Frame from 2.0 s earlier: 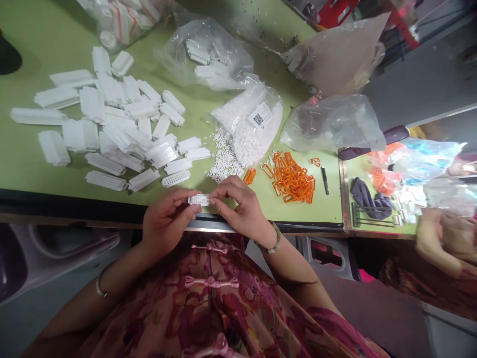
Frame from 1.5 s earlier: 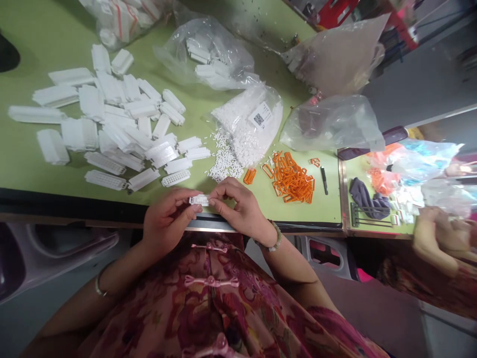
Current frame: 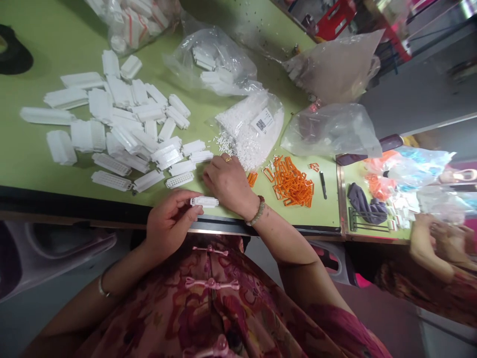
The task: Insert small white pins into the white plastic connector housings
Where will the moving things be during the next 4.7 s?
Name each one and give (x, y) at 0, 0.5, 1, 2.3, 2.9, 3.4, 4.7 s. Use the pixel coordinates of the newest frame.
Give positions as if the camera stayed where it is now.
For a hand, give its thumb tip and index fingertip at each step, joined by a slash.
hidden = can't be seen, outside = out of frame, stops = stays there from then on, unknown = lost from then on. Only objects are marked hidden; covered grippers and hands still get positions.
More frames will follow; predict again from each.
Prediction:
right hand: (204, 174)/(205, 181) (207, 201)/(211, 203) (206, 202)/(211, 201) (211, 179)/(212, 185) (208, 200)/(209, 203) (207, 203)/(212, 203) (233, 195)/(231, 195)

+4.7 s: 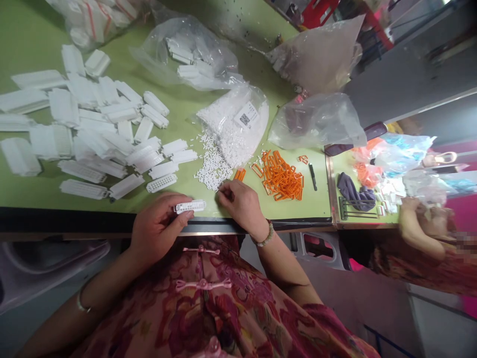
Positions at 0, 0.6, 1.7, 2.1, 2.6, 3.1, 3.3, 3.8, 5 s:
white plastic connector housing: (189, 207) (191, 207) (188, 207) (195, 216) (190, 210) (190, 209) (191, 210) (194, 214) (191, 209)
left hand: (189, 211)/(190, 205) (190, 211)/(192, 205) (187, 211)/(190, 205) (189, 217)/(198, 215) (190, 213)/(193, 207) (189, 213)/(192, 207) (188, 213)/(193, 207) (188, 216)/(198, 213) (190, 212)/(193, 207)
right hand: (221, 195)/(219, 195) (205, 208)/(209, 216) (207, 214)/(198, 204) (200, 219)/(200, 211) (220, 191)/(217, 194) (208, 213)/(209, 212) (204, 211)/(204, 209) (203, 213)/(196, 208) (229, 187)/(224, 189)

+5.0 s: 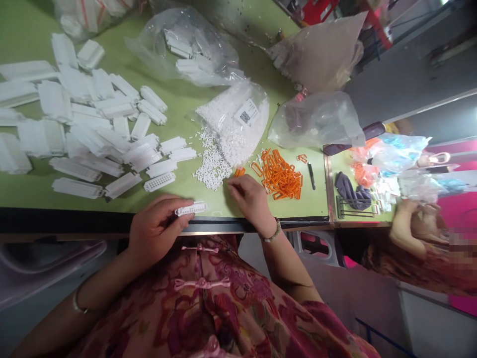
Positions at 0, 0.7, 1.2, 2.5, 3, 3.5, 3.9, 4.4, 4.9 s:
right hand: (228, 186)/(223, 188) (222, 181)/(220, 183) (222, 190)/(217, 189) (202, 208)/(203, 211) (204, 208)/(205, 209) (223, 192)/(221, 189) (219, 190)/(221, 194) (202, 209)/(202, 213) (202, 211)/(203, 215)

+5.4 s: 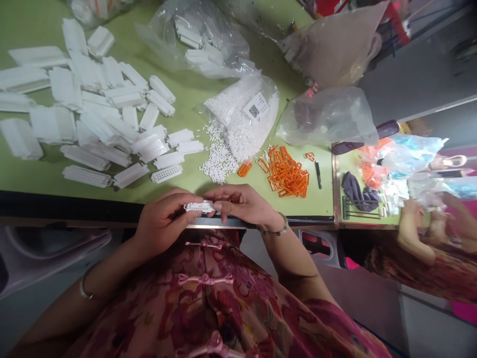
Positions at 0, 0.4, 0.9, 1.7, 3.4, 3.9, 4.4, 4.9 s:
white plastic connector housing: (199, 207) (197, 209) (194, 199) (175, 137) (180, 132) stops
white plastic connector housing: (191, 147) (191, 147) (191, 147) (191, 147) (253, 191) (237, 192) (223, 202) (199, 187)
left hand: (197, 210)/(201, 205) (196, 212)/(202, 209) (188, 199)/(191, 195) (179, 139)/(174, 138) unknown
right hand: (208, 209)/(201, 203) (200, 220)/(209, 211) (207, 207)/(207, 203) (236, 210)/(228, 213) (249, 199)/(247, 192) (242, 200)/(237, 188) (232, 214)/(227, 201) (246, 153)/(245, 140)

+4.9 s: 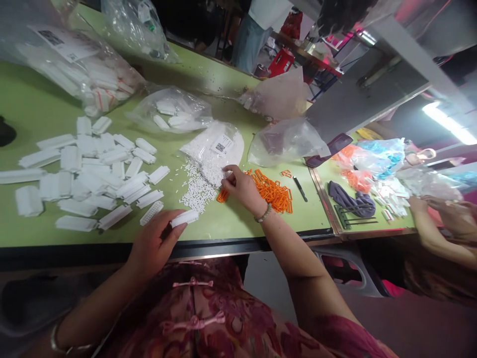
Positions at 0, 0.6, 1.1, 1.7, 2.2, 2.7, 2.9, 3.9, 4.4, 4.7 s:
white plastic connector housing: (184, 219) (180, 219) (182, 228) (180, 227) (189, 224) (191, 225) (192, 226) (200, 237) (188, 229) (192, 230)
left hand: (183, 222)/(185, 216) (182, 222)/(183, 217) (181, 231)/(182, 224) (178, 229)/(179, 223) (187, 224)/(187, 221) (189, 226)/(190, 223) (189, 227)/(191, 224) (192, 238)/(200, 229) (184, 230)/(188, 223) (188, 229)/(191, 224)
right hand: (224, 182)/(221, 172) (226, 203)/(226, 203) (214, 212)/(209, 211) (213, 214)/(210, 211) (210, 212)/(210, 217) (202, 221)/(201, 228) (202, 221)/(202, 228) (197, 230)/(200, 229) (210, 208)/(209, 211) (205, 214)/(206, 217)

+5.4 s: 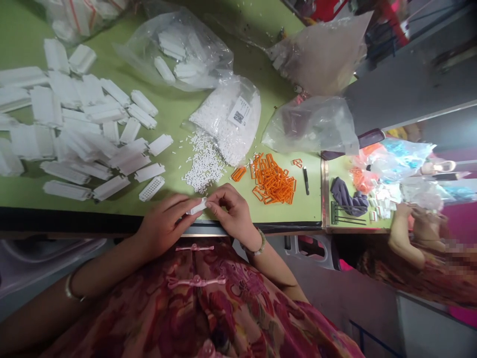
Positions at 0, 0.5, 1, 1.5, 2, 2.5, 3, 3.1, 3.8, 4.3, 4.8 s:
white plastic connector housing: (198, 207) (199, 213) (187, 208) (187, 210) (189, 213) (196, 214) (186, 207) (186, 208) (189, 210) (193, 212) (193, 209)
left hand: (196, 210)/(202, 205) (196, 216)/(202, 210) (185, 212)/(190, 206) (188, 211)/(191, 206) (190, 216)/(196, 209) (192, 218)/(198, 211) (185, 210)/(190, 204) (185, 210)/(190, 204) (189, 213)/(191, 208) (192, 217)/(198, 211) (191, 213)/(194, 207)
right hand: (204, 203)/(207, 203) (202, 213)/(199, 208) (208, 196)/(205, 197) (199, 207)/(200, 212) (197, 210)/(198, 211) (194, 214)/(195, 210) (208, 192)/(205, 194) (207, 192)/(205, 195) (197, 208)/(199, 215) (199, 209)/(200, 215) (195, 214)/(192, 201)

